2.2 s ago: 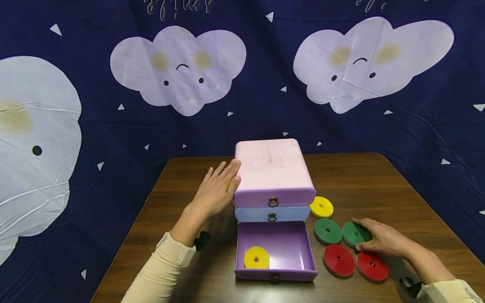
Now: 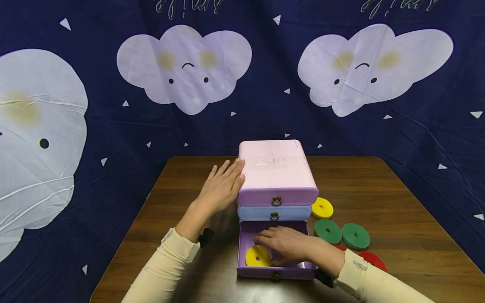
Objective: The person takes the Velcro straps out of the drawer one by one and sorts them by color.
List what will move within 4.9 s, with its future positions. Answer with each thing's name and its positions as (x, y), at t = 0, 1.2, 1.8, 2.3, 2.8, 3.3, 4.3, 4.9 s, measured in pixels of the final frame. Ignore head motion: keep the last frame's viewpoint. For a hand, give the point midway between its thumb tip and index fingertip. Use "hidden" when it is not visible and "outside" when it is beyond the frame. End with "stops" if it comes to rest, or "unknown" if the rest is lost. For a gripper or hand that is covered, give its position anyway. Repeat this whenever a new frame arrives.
yellow Velcro strap roll: (258, 257) (257, 259) (264, 249) (281, 239) (316, 227) (341, 209) (347, 208) (346, 208)
right hand: (263, 254) (257, 258) (263, 251) (282, 240) (316, 228) (339, 211) (346, 209) (347, 210)

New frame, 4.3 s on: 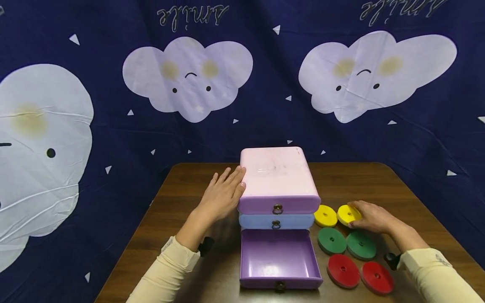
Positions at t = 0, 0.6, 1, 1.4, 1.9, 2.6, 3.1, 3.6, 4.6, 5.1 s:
purple plastic drawer: (280, 259) (280, 259) (280, 259) (280, 259) (280, 259) (280, 259) (280, 259) (279, 259) (277, 246) (277, 240)
right hand: (350, 216) (350, 217) (351, 218) (351, 212) (343, 232) (309, 290) (289, 299) (280, 298) (276, 273) (278, 259)

